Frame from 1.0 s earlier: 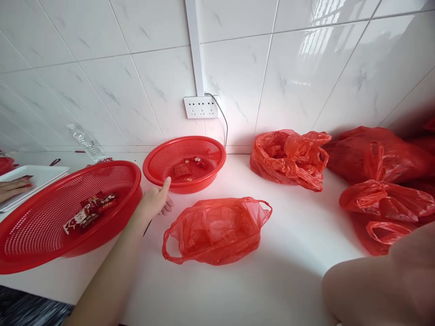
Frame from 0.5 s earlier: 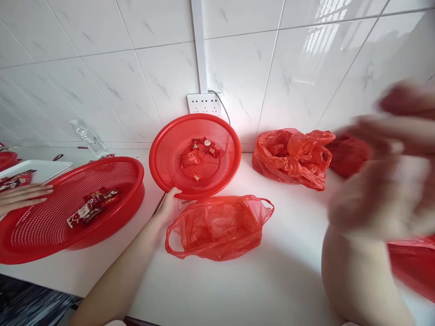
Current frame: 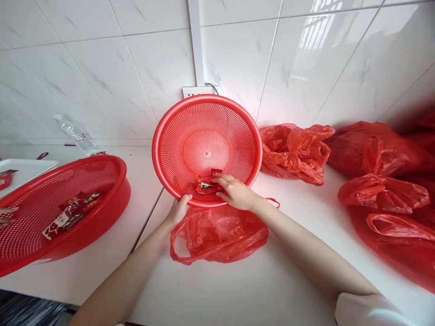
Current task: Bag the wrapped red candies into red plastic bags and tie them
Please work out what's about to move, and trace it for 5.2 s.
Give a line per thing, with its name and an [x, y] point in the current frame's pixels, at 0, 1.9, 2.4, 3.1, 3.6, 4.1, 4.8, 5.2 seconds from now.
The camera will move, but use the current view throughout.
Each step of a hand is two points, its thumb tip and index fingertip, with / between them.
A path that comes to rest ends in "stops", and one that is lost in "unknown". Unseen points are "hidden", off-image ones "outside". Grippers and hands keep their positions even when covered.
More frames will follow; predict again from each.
flat red packet: hidden [221, 168] [228, 213] [231, 227] stops
shiny red wrapped candy: hidden hidden [224, 182] [219, 179] [229, 171] [228, 173] [216, 228] [216, 228]
red candy with round white label: [216, 181] [216, 181] [216, 181] [216, 181] [216, 181] [216, 181] [216, 181] [219, 191]
right hand: [218, 194]/[210, 182] [228, 167]/[223, 167] [230, 212]/[224, 211] [221, 185]/[216, 180] [225, 173]/[224, 172] [222, 177]/[221, 178] [221, 194]/[222, 183] [228, 195]/[219, 195]

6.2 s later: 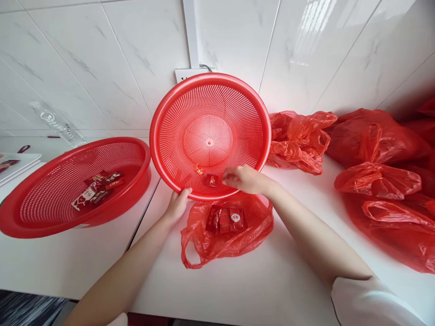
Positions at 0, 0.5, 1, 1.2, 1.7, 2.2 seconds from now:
red and gold wrapped candy: [211, 180] [218, 189] [227, 208] [228, 222] stops
small orange-red wrapped candy: [199, 169] [199, 169] [199, 169] [199, 169] [209, 186] [232, 191]
left hand: [192, 188]/[195, 187] [192, 188]/[194, 190] [192, 187]/[194, 188] [195, 189]/[196, 190] [195, 189]/[195, 191] [190, 187]/[185, 193]
right hand: [225, 187]/[224, 187] [217, 200]/[212, 190] [227, 207]/[226, 201] [216, 182]/[215, 177] [221, 193]/[208, 187] [234, 197]/[224, 194]

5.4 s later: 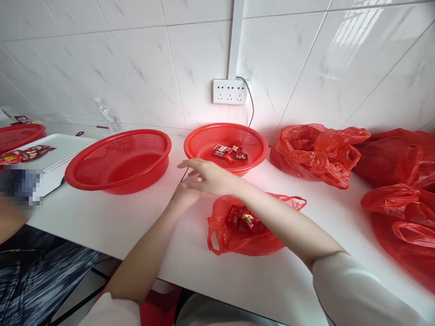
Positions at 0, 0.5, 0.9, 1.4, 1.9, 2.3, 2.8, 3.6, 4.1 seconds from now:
red plastic bag with loop handles: [250, 226] [255, 218] [267, 182] [260, 183] [254, 182] [251, 173] [254, 184] [269, 169] [279, 180]
right hand: [185, 186]/[176, 167] [300, 196]/[292, 191] [367, 110]/[368, 112] [295, 148]/[283, 147] [288, 144]/[283, 136] [280, 162]/[273, 158] [281, 143]/[274, 143] [363, 114]/[339, 147] [336, 147]/[332, 134]

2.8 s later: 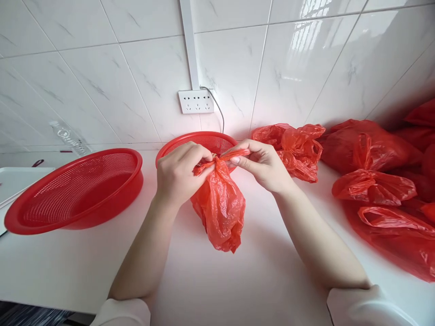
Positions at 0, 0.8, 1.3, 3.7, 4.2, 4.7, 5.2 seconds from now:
red plastic bag with loop handles: [220, 203] [237, 183] [252, 190] hidden hidden hidden hidden
bundle of red plastic bags: [290, 149] [290, 149] [290, 149] [290, 149] [282, 146] [280, 151] [278, 156]
left hand: [208, 160]/[209, 164] [179, 158]/[190, 148] [198, 176]/[211, 171] [207, 170]/[206, 174] [209, 172]/[208, 179] [213, 175]/[215, 182] [233, 180]/[234, 180]
right hand: [233, 160]/[230, 159] [305, 121]/[295, 152] [291, 154]/[286, 141] unknown

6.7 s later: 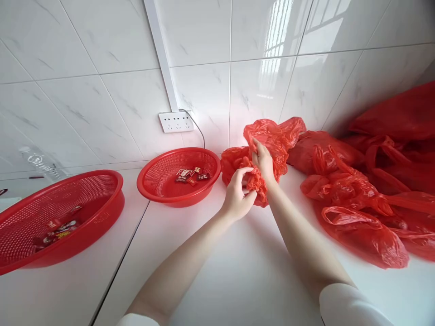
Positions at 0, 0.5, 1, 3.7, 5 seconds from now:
crumpled red plastic bag: [273, 139] [271, 126] [253, 145] [208, 240] [199, 240]
bundle of red plastic bags: [246, 172] [244, 163] [244, 169] stops
left hand: [253, 191]/[254, 170] [258, 180]/[258, 171] [251, 188]/[247, 164] [207, 242]/[202, 252] [209, 256]/[204, 223]
right hand: [255, 153]/[250, 141] [274, 140]/[267, 148] [275, 140]/[276, 148] unknown

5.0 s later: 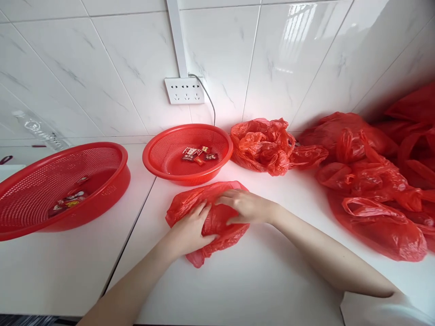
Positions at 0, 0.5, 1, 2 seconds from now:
round red plastic colander: [188, 154] [188, 154] [188, 154] [186, 137]
left hand: [216, 234]/[211, 203] [208, 232]/[200, 210] [160, 168]/[152, 171] [179, 193]/[187, 188]
right hand: [230, 222]/[215, 203] [237, 214]/[223, 193] [215, 174]/[207, 169] [207, 196]/[200, 179]

